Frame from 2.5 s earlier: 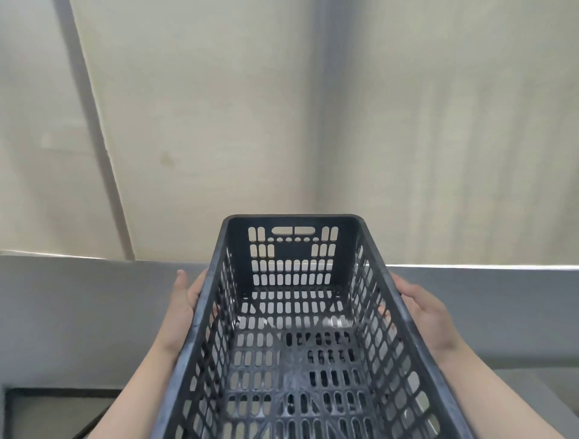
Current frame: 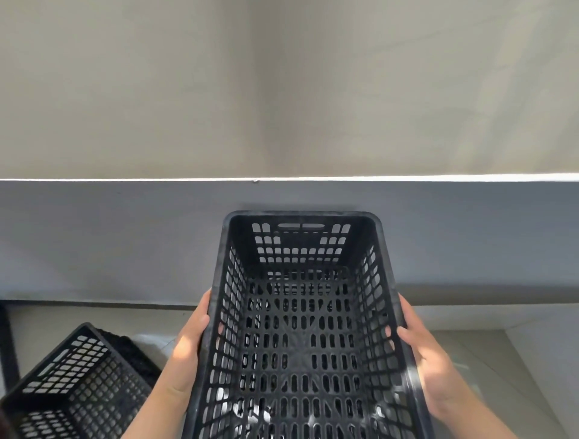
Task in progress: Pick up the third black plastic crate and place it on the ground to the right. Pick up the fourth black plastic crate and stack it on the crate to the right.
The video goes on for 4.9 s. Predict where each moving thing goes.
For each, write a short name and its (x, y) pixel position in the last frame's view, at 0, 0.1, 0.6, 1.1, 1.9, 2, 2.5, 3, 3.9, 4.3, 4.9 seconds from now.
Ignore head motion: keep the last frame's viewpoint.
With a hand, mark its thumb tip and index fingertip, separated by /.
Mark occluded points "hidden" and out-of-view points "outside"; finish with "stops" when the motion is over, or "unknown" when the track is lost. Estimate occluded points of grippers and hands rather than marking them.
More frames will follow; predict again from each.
black plastic crate: (301, 339) (301, 339) (304, 348) (305, 346) (304, 350) (305, 350) (304, 355) (302, 365) outside stops
left hand: (209, 305)/(227, 285) (212, 308)/(229, 288) (215, 312)/(219, 291) (215, 310)/(228, 290) (217, 314)/(228, 294) (219, 311)/(221, 287) (209, 315)/(208, 301) (213, 319)/(216, 305) (146, 320)/(153, 279) outside unknown
right hand: (401, 322)/(396, 288) (395, 326)/(387, 291) (403, 329)/(388, 297) (408, 326)/(391, 290) (404, 326)/(393, 294) (402, 324)/(394, 294) (389, 332)/(382, 300) (391, 333)/(384, 307) (390, 334)/(396, 287) (284, 311)/(288, 260) (81, 393)/(74, 327)

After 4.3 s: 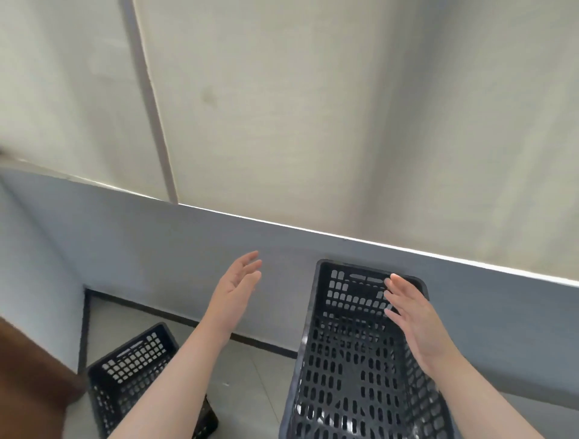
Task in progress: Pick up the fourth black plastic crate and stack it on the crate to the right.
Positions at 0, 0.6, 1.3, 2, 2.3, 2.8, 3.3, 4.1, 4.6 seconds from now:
black plastic crate: (140, 385) (140, 385) (140, 385) (140, 385) (140, 385) (140, 385) (140, 385) (140, 385) (143, 408)
left hand: (257, 273)/(261, 252) (173, 347)/(172, 316) outside outside outside outside (45, 393)/(45, 381) (77, 434)/(79, 427) (91, 423)/(96, 412)
right hand: (390, 291)/(388, 273) (316, 298)/(306, 276) (99, 367)/(91, 335) (71, 317)/(63, 296) (89, 276)/(82, 264) (110, 291)/(96, 280) (142, 336)/(139, 325) (180, 363)/(184, 351) (175, 370)/(171, 367)

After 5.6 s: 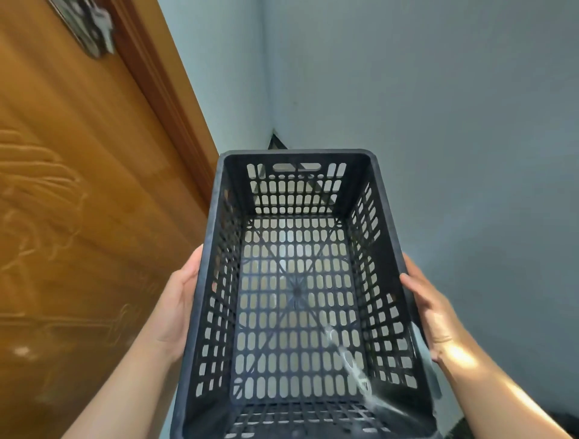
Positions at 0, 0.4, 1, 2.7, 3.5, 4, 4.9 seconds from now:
black plastic crate: (300, 291) (317, 220) hidden hidden hidden hidden hidden
left hand: (199, 257)/(231, 243) outside/(118, 29) unknown
right hand: (396, 277)/(380, 250) outside/(498, 111) unknown

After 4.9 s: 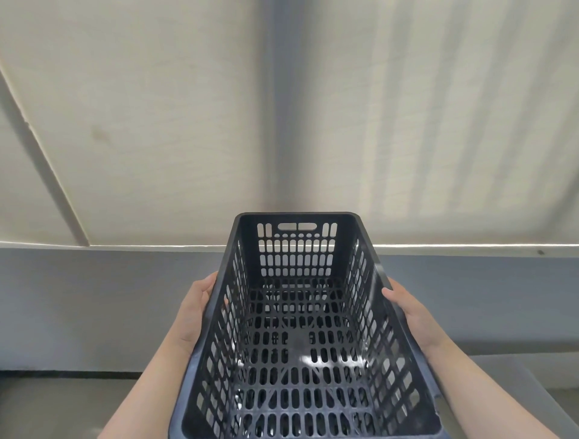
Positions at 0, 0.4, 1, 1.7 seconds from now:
left hand: (216, 276)/(243, 284) (227, 279)/(242, 278) (244, 300)/(228, 263) (242, 301)/(228, 261)
right hand: (383, 290)/(365, 277) (379, 290)/(365, 281) (362, 310)/(374, 263) (365, 309)/(373, 261)

